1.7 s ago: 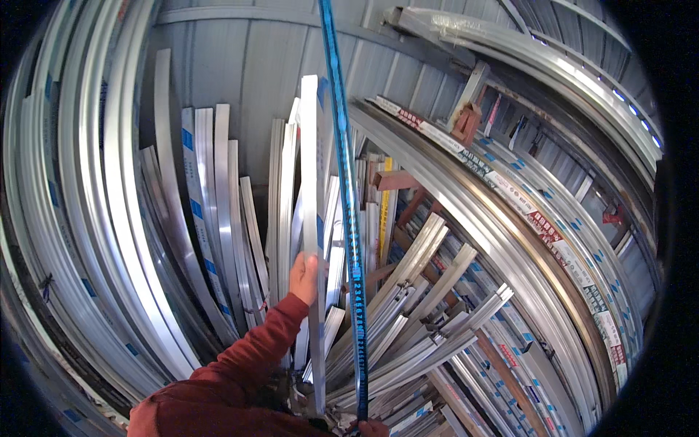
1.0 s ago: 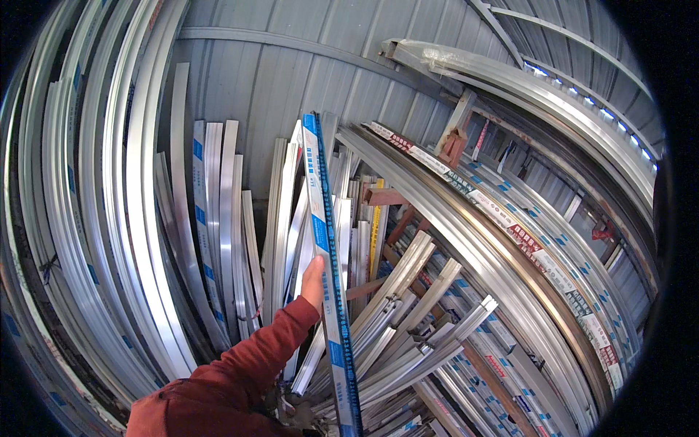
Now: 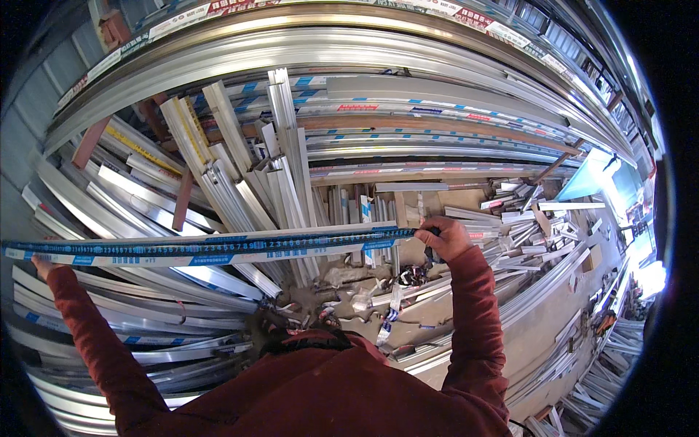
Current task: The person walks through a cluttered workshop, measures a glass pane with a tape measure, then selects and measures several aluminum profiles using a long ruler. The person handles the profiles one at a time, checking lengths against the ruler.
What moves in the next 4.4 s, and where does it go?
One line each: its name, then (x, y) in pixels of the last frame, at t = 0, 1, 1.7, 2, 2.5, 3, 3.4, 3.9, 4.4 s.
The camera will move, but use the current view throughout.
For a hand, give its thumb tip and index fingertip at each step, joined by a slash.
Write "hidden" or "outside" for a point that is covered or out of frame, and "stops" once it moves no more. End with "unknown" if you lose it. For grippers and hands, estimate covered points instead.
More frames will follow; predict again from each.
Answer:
blue tape measure: (430, 240) (427, 231) (424, 258) (389, 307) (409, 339) (386, 306) (384, 317) (338, 300) (334, 322)
aluminum profile with blue-and-white film: (213, 251) (211, 266) (203, 263) (184, 241) (311, 203) (343, 186) (335, 189) (343, 194) (343, 194)
left hand: (34, 254)/(44, 236) (37, 276)/(43, 258) (43, 271)/(51, 254) (145, 239)/(157, 225) (322, 223)/(314, 217) (343, 195)/(339, 193) (352, 202)/(346, 198) (326, 277)/(331, 282) (124, 277)/(134, 268)
right hand: (418, 235)/(424, 233) (415, 228)/(419, 225) (409, 259)/(415, 252) (377, 303)/(379, 302) (404, 322)/(403, 328) (388, 307)/(383, 315) (383, 303)/(378, 311) (329, 281)/(330, 292) (357, 314)/(353, 310)

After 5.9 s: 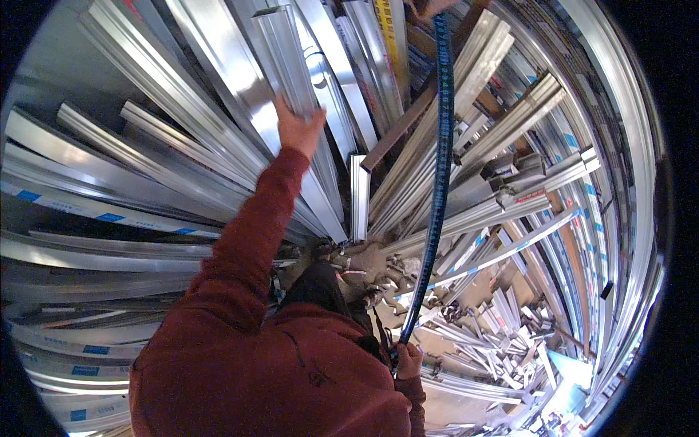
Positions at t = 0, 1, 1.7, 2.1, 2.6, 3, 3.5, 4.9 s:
blue tape measure: (398, 354) (432, 385) (430, 373) (432, 379) (476, 396) (480, 397) (484, 390) (440, 413)
plain silver aluminum profile: (306, 131) (325, 326) (389, 314) (393, 350) (369, 289) (374, 289) (365, 287) (521, 279)
left hand: (321, 108)/(287, 90) (302, 314)/(326, 297) (364, 296)/(399, 283) (354, 300)/(399, 288) (138, 148)/(199, 124) (145, 146)/(193, 138) (130, 174)/(172, 149) (520, 268)/(515, 257)
right hand: (399, 345)/(393, 347) (434, 375)/(430, 375) (434, 361)/(431, 362) (436, 369)/(432, 369) (479, 390)/(478, 388) (484, 390)/(484, 388) (486, 385)/(486, 383) (446, 409)/(439, 408)

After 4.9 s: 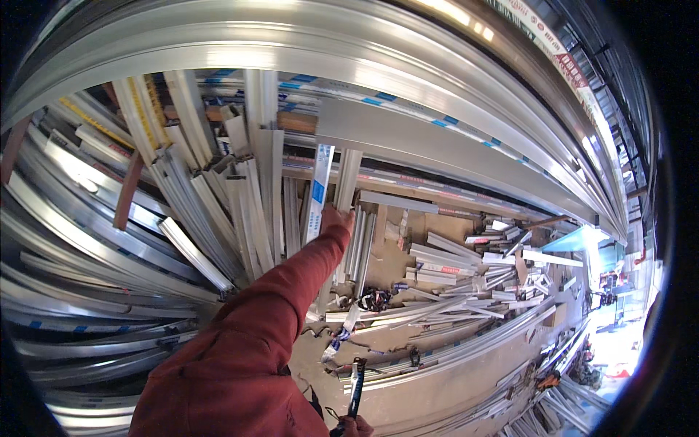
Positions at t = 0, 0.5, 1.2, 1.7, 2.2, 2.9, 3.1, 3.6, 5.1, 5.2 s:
blue tape measure: (345, 424) (339, 412) (287, 395) (263, 378) (231, 362) (226, 363) (223, 372) (236, 378) (312, 420) (311, 416)
rectangular aluminum tube: (93, 186) (93, 186) (93, 186) (93, 186) (87, 174) (78, 185) (79, 208) (25, 248) (252, 233) (257, 225)
left hand: (351, 213)/(334, 207) (335, 224)/(324, 212) (203, 377)/(199, 373) (152, 299)/(144, 295) (90, 168)/(85, 177) (82, 177)/(80, 180) (90, 200)/(86, 204) (14, 239)/(18, 237) (266, 209)/(245, 208) (272, 209)/(250, 208)
right hand: (350, 417)/(343, 419) (345, 398)/(338, 401) (280, 374)/(278, 381) (249, 362)/(255, 369) (221, 366)/(228, 365) (219, 365)/(224, 372) (215, 359)/(221, 369) (231, 369)/(234, 374) (325, 409)/(314, 410) (321, 404)/(311, 407)

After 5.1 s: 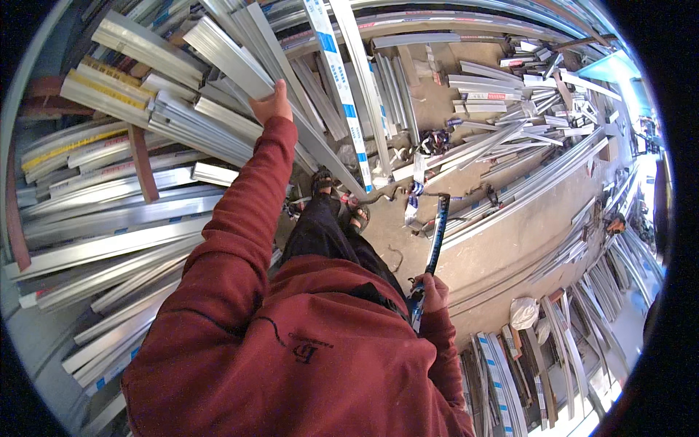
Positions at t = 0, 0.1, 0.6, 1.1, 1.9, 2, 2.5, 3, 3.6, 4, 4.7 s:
blue tape measure: (418, 295) (417, 290) (407, 273) (383, 214) (375, 262) (371, 270) (414, 259) (481, 284) (492, 281) (494, 275) (493, 274)
rectangular aluminum tube: (282, 113) (284, 106) (314, 86) (339, 113) (330, 164) (320, 164) (220, 249) (290, 253) (291, 252) (294, 249) (296, 249)
left hand: (284, 83)/(263, 95) (292, 81)/(270, 95) (322, 65)/(301, 67) (362, 133)/(348, 112) (357, 184)/(348, 169) (351, 191)/(341, 176) (114, 262)/(134, 219) (85, 259)/(104, 237) (90, 254)/(106, 236) (94, 256)/(107, 237) (94, 257)/(109, 244)
right hand: (428, 277)/(418, 282) (423, 272)/(414, 279) (416, 249)/(406, 257) (382, 178)/(373, 188) (371, 231)/(361, 235) (366, 238)/(357, 241) (402, 249)/(407, 236) (473, 276)/(481, 266) (484, 271)/(491, 266) (488, 266)/(494, 263) (486, 264)/(493, 261)

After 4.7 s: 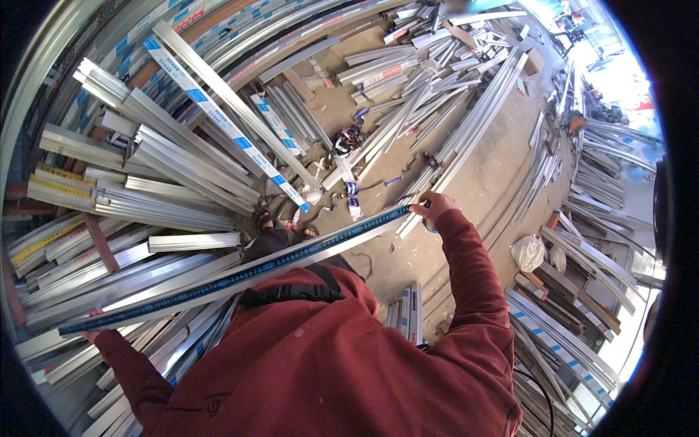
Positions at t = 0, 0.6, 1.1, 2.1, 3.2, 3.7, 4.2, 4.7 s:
blue tape measure: (428, 215) (429, 219) (400, 242) (354, 270) (282, 246) (245, 259) (234, 261) (242, 266)
rectangular aluminum tube: (246, 279) (246, 278) (212, 251) (223, 111) (229, 136) stops
left hand: (80, 324)/(89, 311) (81, 321)/(89, 307) (94, 283)/(106, 261) (217, 85)/(209, 92) (200, 295)/(199, 300) (96, 268)/(93, 272) (87, 264)/(81, 271) (54, 280)/(45, 285)
right hand: (412, 209)/(422, 203) (414, 211)/(425, 206) (384, 241)/(390, 231) (351, 249)/(347, 258) (257, 237)/(270, 247) (227, 248)/(242, 257) (217, 253)/(233, 260) (230, 261)/(242, 270)

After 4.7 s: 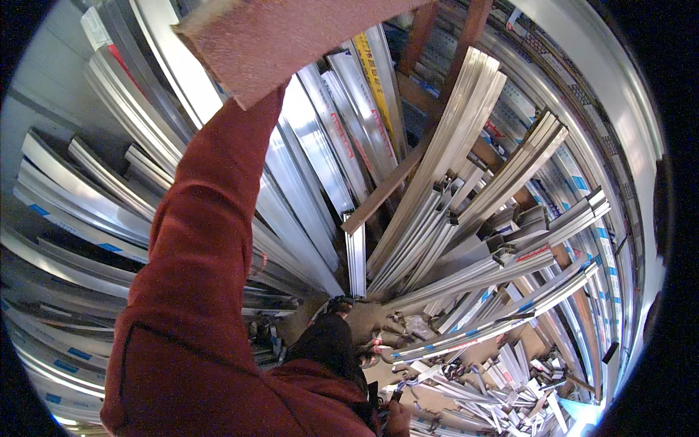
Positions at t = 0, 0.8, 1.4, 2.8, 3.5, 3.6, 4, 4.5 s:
blue tape measure: (390, 413) (390, 404) (396, 405) (353, 386) (348, 393) (350, 395) (343, 402) (373, 415)
narrow silver aluminum profile: (196, 207) (196, 207) (196, 207) (190, 189) (209, 184) (214, 184) (178, 197) (79, 287)
left hand: (293, 56)/(279, 32) (342, 174)/(334, 181) (319, 274)/(311, 276) (180, 164)/(157, 163) (197, 161)/(178, 167) (203, 166)/(186, 171) (169, 192)/(164, 195) (44, 305)/(50, 270)
right hand: (392, 401)/(381, 404) (393, 396)/(382, 401) (398, 390)/(388, 396) (350, 374)/(348, 383) (344, 379)/(341, 387) (345, 380)/(343, 388) (345, 391)/(341, 399) (373, 405)/(367, 410)

